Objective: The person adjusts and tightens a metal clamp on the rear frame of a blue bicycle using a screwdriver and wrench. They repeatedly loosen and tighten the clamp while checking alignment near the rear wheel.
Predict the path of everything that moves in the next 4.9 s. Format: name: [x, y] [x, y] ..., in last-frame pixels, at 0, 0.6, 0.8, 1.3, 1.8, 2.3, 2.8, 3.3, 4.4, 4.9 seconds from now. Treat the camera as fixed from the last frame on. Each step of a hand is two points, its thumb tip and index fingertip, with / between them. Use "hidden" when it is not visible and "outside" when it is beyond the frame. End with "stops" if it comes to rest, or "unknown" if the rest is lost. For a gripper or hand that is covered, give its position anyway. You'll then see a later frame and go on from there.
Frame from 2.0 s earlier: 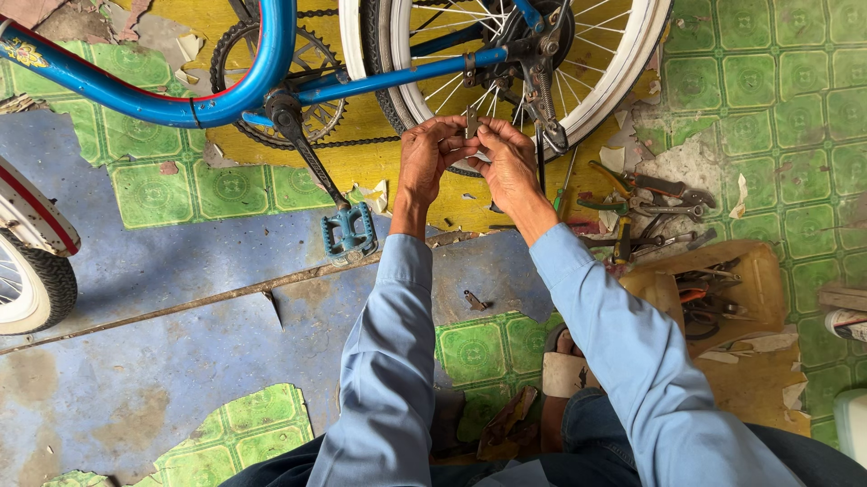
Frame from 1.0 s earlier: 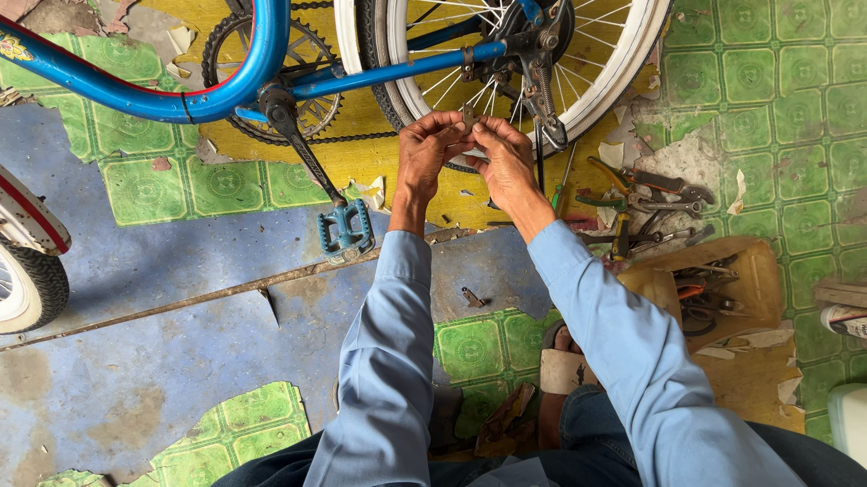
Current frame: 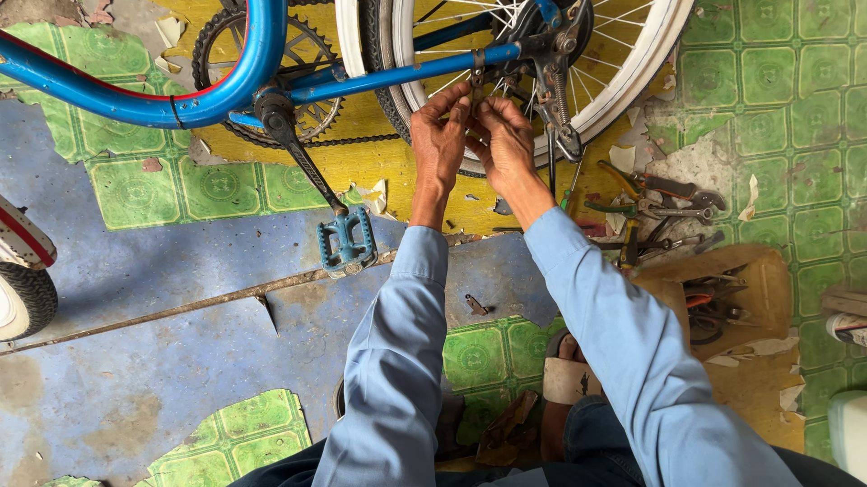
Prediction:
small metal clamp bracket: [477, 93] [476, 81] stops
small screw: [450, 225] [450, 225] [450, 225] [450, 225] [450, 225] [450, 225] [450, 225] [450, 225] [447, 220] [478, 86]
left hand: [466, 98]/[466, 82] [462, 88]/[464, 79] [461, 87]/[463, 77] [464, 87]/[466, 78] [464, 89]/[465, 78] [460, 88]/[467, 78] [455, 95]/[459, 84] [469, 88]/[469, 76] [475, 78]/[474, 66] [473, 79]/[472, 69]
right hand: [479, 100]/[476, 99] [481, 86]/[477, 85] [480, 85]/[477, 81] [482, 87]/[477, 79] [484, 80]/[482, 79] [481, 90]/[480, 81] [481, 93]/[481, 82] [482, 90]/[483, 81] [451, 221]/[452, 219] [488, 91]/[487, 94]

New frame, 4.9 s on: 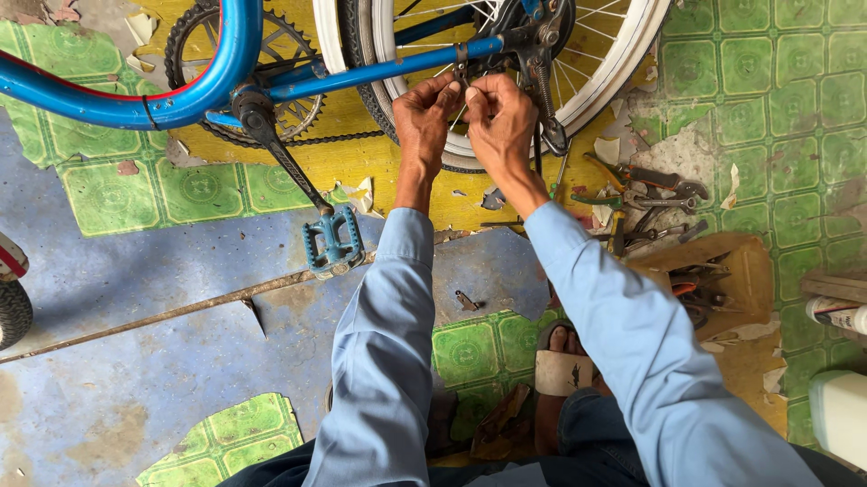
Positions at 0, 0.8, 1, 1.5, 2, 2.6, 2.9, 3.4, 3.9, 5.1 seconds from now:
left hand: [457, 77]/[456, 67] [458, 83]/[455, 73] [458, 81]/[455, 72] [458, 80]/[454, 70] [439, 68]/[455, 76] [413, 85]/[419, 74] [438, 115]/[438, 94] [446, 134]/[448, 117] [451, 144]/[453, 126] [437, 135]/[442, 132]
right hand: [473, 89]/[472, 91] [473, 83]/[470, 83] [470, 77]/[471, 83] [463, 75]/[466, 76] [465, 77]/[465, 90] [461, 67]/[467, 89] [459, 69]/[462, 92] [466, 276]/[467, 279] [455, 291]/[457, 285] [444, 148]/[446, 148]

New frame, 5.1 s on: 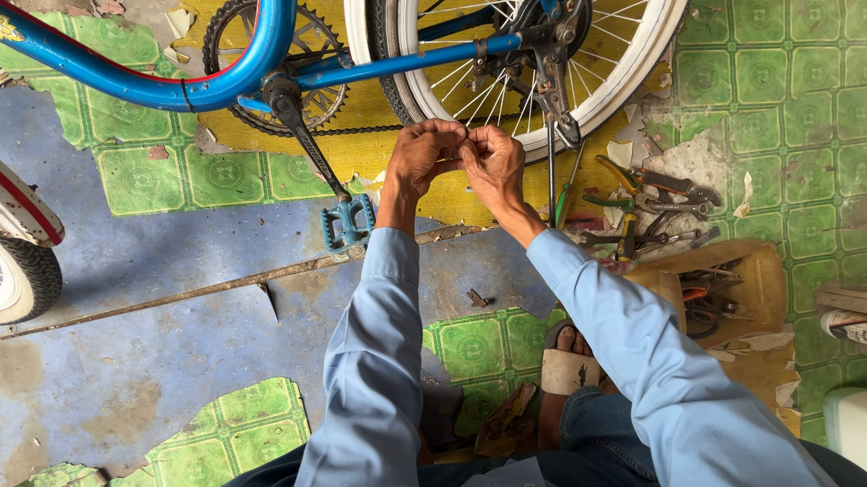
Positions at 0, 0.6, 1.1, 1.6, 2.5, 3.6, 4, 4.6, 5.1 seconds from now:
left hand: [457, 130]/[461, 128] [460, 95]/[460, 88] [454, 90]/[451, 87] [449, 75]/[446, 75] [467, 65]/[465, 65] [473, 69]/[470, 62] [473, 67]/[472, 65] [466, 70]/[469, 68] [466, 68]/[469, 70]
right hand: [463, 144]/[465, 144] [475, 98]/[476, 84] [477, 98]/[476, 83] [479, 97]/[476, 87] [481, 73]/[487, 68] [485, 73]/[490, 72] [482, 72]/[488, 74] [486, 66]/[485, 70] [553, 197]/[573, 194]

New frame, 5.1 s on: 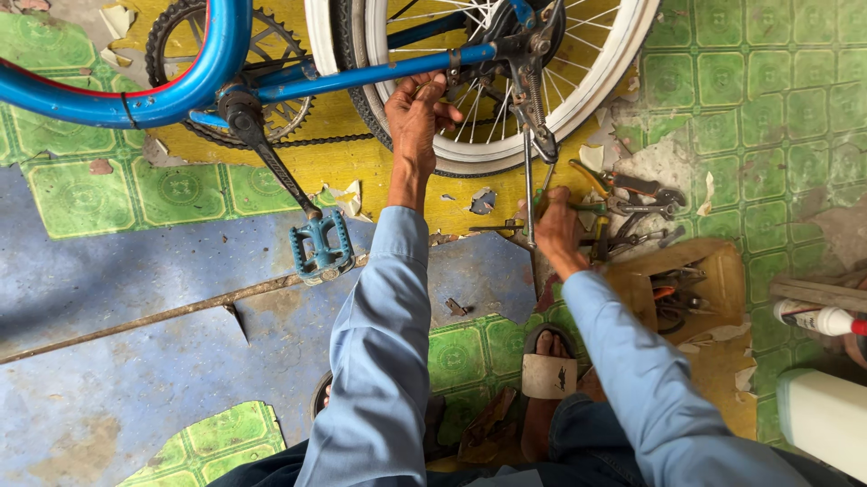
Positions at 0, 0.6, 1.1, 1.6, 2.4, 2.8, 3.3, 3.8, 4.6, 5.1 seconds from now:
green-handled screwdriver: [545, 191] [648, 105] [480, 142] [475, 142] [445, 131] [445, 138] [447, 130] [440, 134] [421, 134] [421, 136]
right hand: [527, 203]/[547, 200] [636, 127]/[634, 116] [508, 162]/[511, 140] [504, 161]/[513, 134] [497, 145]/[525, 122] [497, 152]/[519, 124] [497, 147]/[524, 142] [493, 143]/[521, 133] [489, 136]/[516, 122] [487, 135]/[514, 135]

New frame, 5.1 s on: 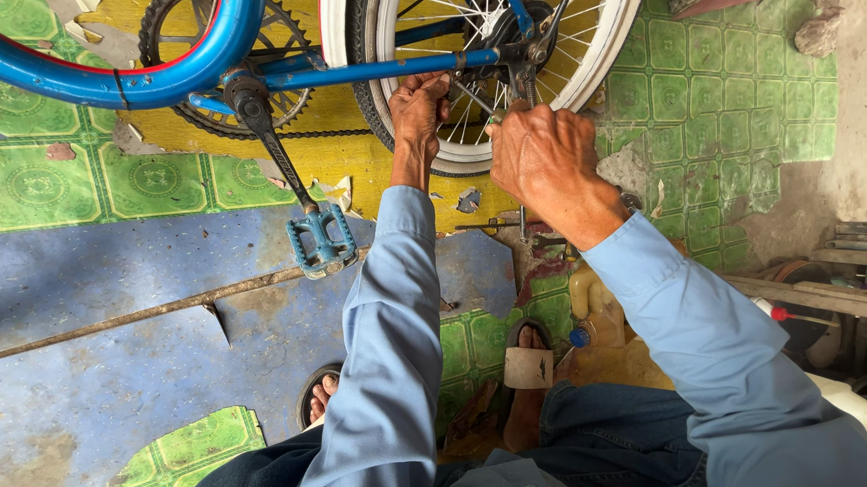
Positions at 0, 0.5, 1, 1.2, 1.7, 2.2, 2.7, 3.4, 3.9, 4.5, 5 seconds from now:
right hand: [494, 131]/[518, 132] [505, 134]/[520, 103] [500, 141]/[517, 95] [498, 140]/[518, 98] [496, 129]/[518, 132] [508, 139]/[516, 114] [517, 131]/[519, 104] [497, 126]/[525, 119] [491, 132]/[520, 139] [508, 132]/[528, 93] [502, 130]/[531, 119]

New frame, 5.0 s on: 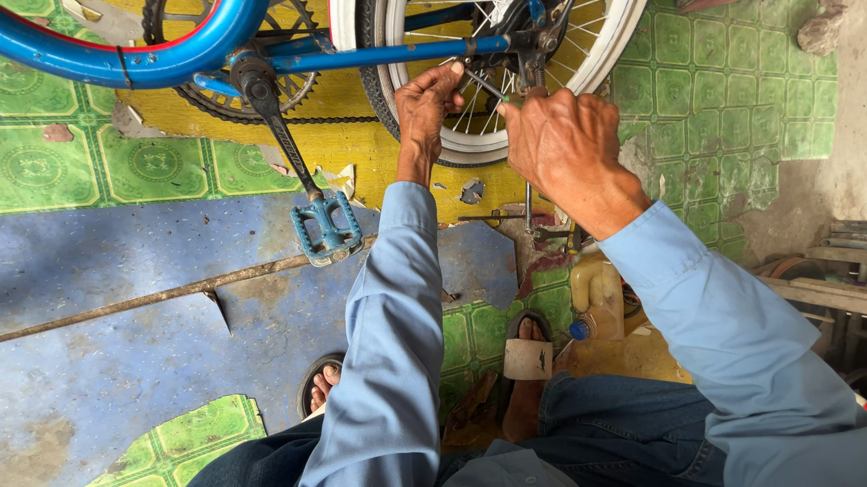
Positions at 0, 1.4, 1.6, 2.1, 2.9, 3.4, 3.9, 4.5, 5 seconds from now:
right hand: [511, 120]/[540, 110] [510, 126]/[542, 107] [514, 121]/[537, 114] [511, 128]/[539, 130] [509, 129]/[537, 131] [505, 130]/[537, 92] [513, 134]/[534, 123] [508, 124]/[521, 148] [500, 126]/[521, 127]

